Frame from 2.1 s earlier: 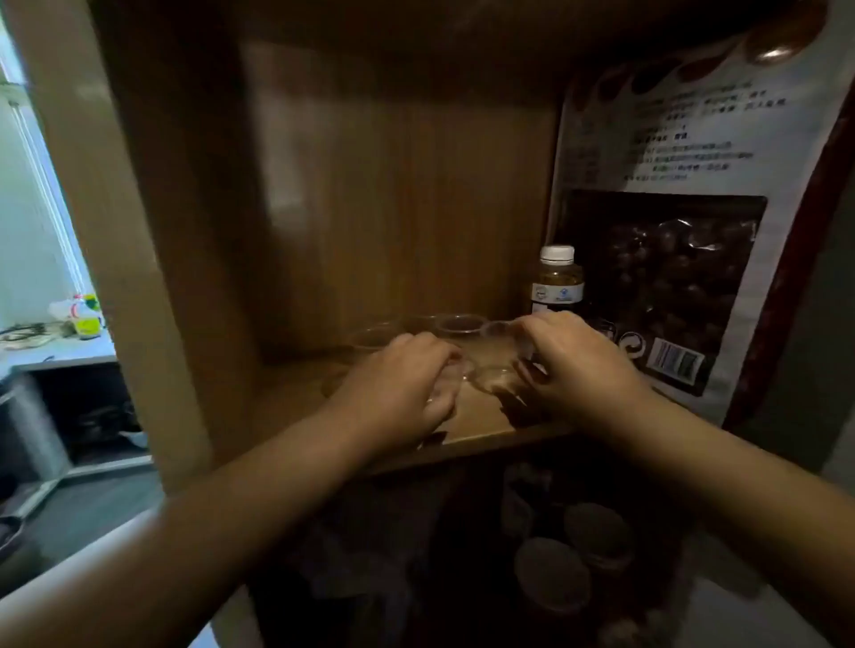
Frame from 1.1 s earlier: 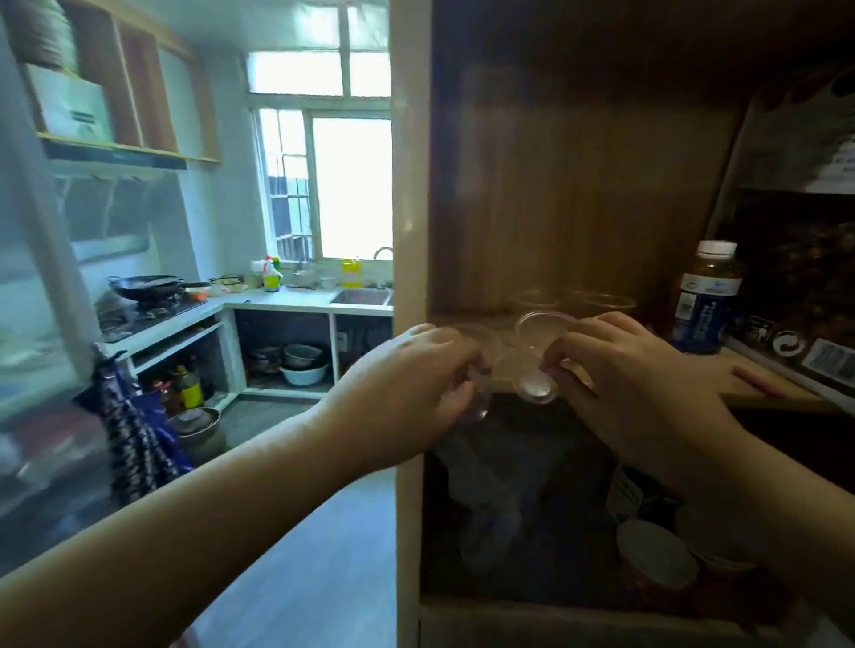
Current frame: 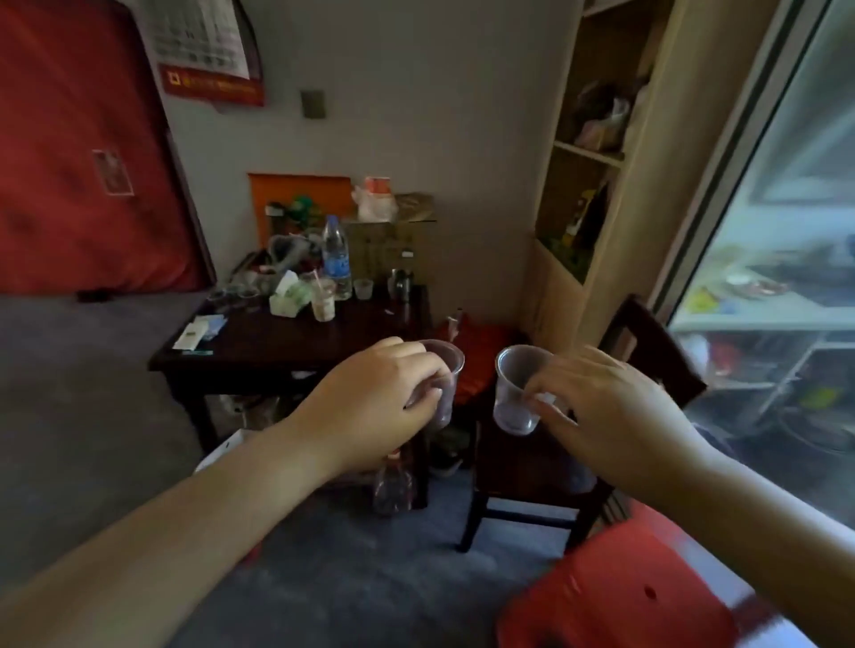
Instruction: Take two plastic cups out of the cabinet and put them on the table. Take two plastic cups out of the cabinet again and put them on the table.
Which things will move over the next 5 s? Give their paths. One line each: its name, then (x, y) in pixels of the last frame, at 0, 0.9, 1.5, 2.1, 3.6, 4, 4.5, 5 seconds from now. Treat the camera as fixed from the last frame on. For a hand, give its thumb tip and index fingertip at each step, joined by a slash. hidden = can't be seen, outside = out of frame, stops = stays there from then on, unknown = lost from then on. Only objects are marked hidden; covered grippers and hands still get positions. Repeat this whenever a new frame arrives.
clear plastic cup: (438, 381) (338, 290) (379, 288) (379, 300) (375, 307) stops
clear plastic cup: (521, 387) (380, 297) (414, 300) (405, 297) stops
left hand: (438, 387)/(447, 395) (340, 294)/(343, 296) (379, 288)/(381, 293) (382, 300)/(384, 302) (425, 250)/(436, 240) (573, 397)/(630, 371) unknown
right hand: (530, 399)/(525, 405) (387, 301)/(385, 303) (417, 297)/(415, 301) (408, 296)/(405, 297) (448, 263)/(457, 259) (579, 479)/(660, 489) unknown

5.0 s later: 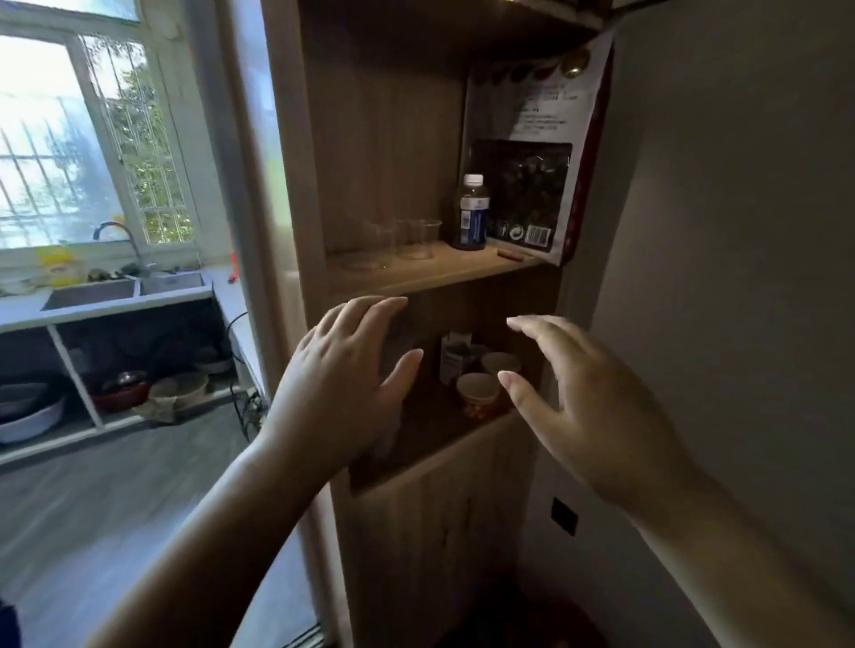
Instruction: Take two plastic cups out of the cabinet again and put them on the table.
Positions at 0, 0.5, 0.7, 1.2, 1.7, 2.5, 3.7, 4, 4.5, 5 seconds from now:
clear plastic cup: (378, 244) (378, 244) (378, 244) (389, 235) (395, 238) outside hidden hidden hidden hidden
clear plastic cup: (421, 238) (421, 238) (421, 238) (429, 234) (429, 231) outside hidden hidden hidden hidden
left hand: (421, 349)/(406, 299) (438, 250)/(417, 222) (423, 242)/(409, 209) (406, 234)/(402, 217) (408, 237)/(403, 244) outside unknown
right hand: (499, 373)/(502, 311) (477, 249)/(472, 220) (456, 227)/(448, 205) (430, 230)/(418, 215) (432, 232)/(425, 228) outside unknown

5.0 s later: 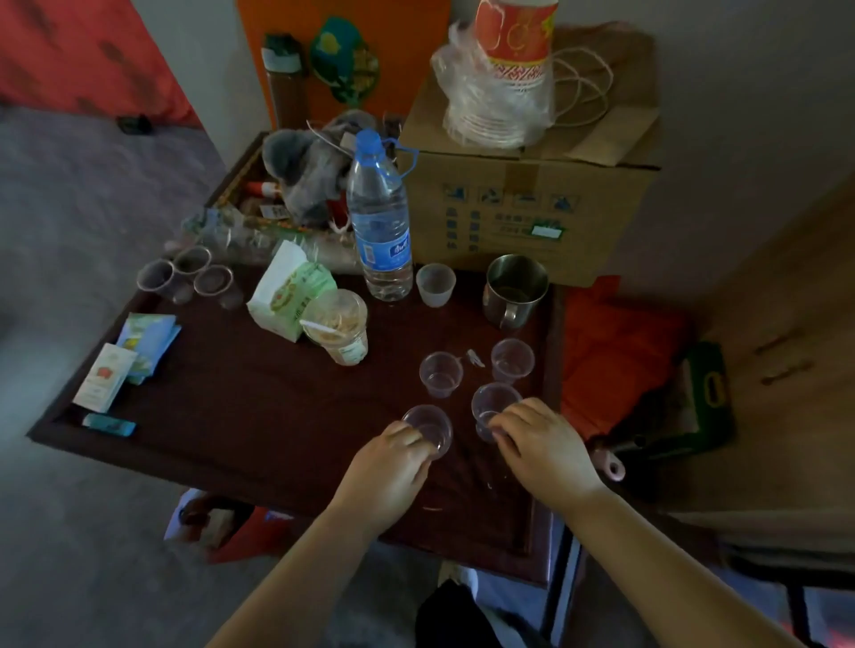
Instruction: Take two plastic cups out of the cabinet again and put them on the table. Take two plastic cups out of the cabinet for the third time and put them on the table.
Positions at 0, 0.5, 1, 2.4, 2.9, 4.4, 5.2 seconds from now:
left hand: (429, 461)/(434, 459) (427, 439)/(444, 430) (433, 449)/(447, 424) unknown
right hand: (501, 434)/(492, 428) (489, 430)/(486, 413) (495, 433)/(487, 408) unknown

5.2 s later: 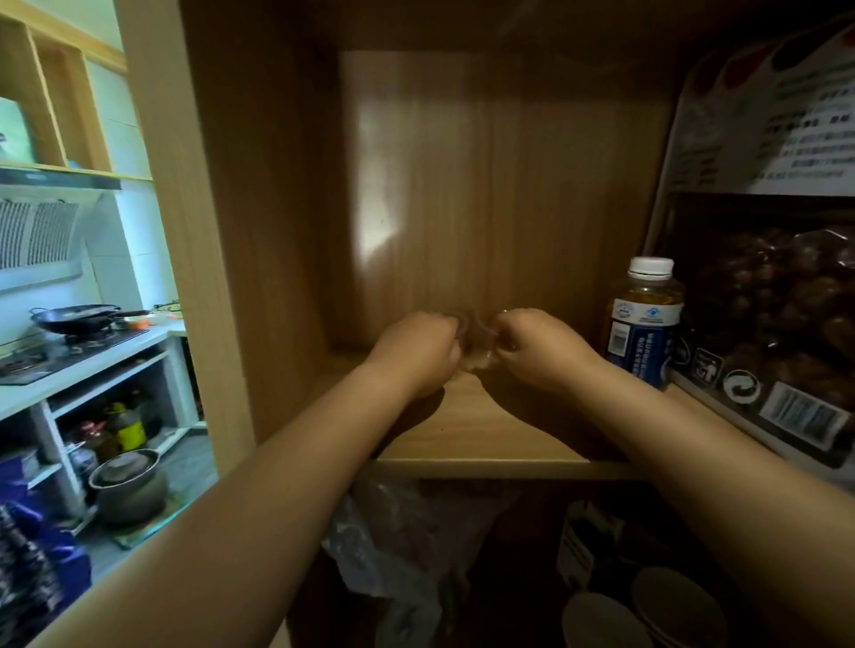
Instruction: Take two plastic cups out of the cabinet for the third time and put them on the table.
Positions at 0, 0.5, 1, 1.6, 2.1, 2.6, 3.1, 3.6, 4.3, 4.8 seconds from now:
clear plastic cup: (454, 337) (387, 395) outside hidden hidden hidden hidden hidden hidden hidden
clear plastic cup: (492, 339) (463, 391) outside hidden hidden hidden hidden hidden hidden hidden
left hand: (460, 337)/(457, 344) (400, 398)/(389, 402) outside unknown
right hand: (489, 345)/(486, 344) (463, 406)/(458, 400) outside unknown

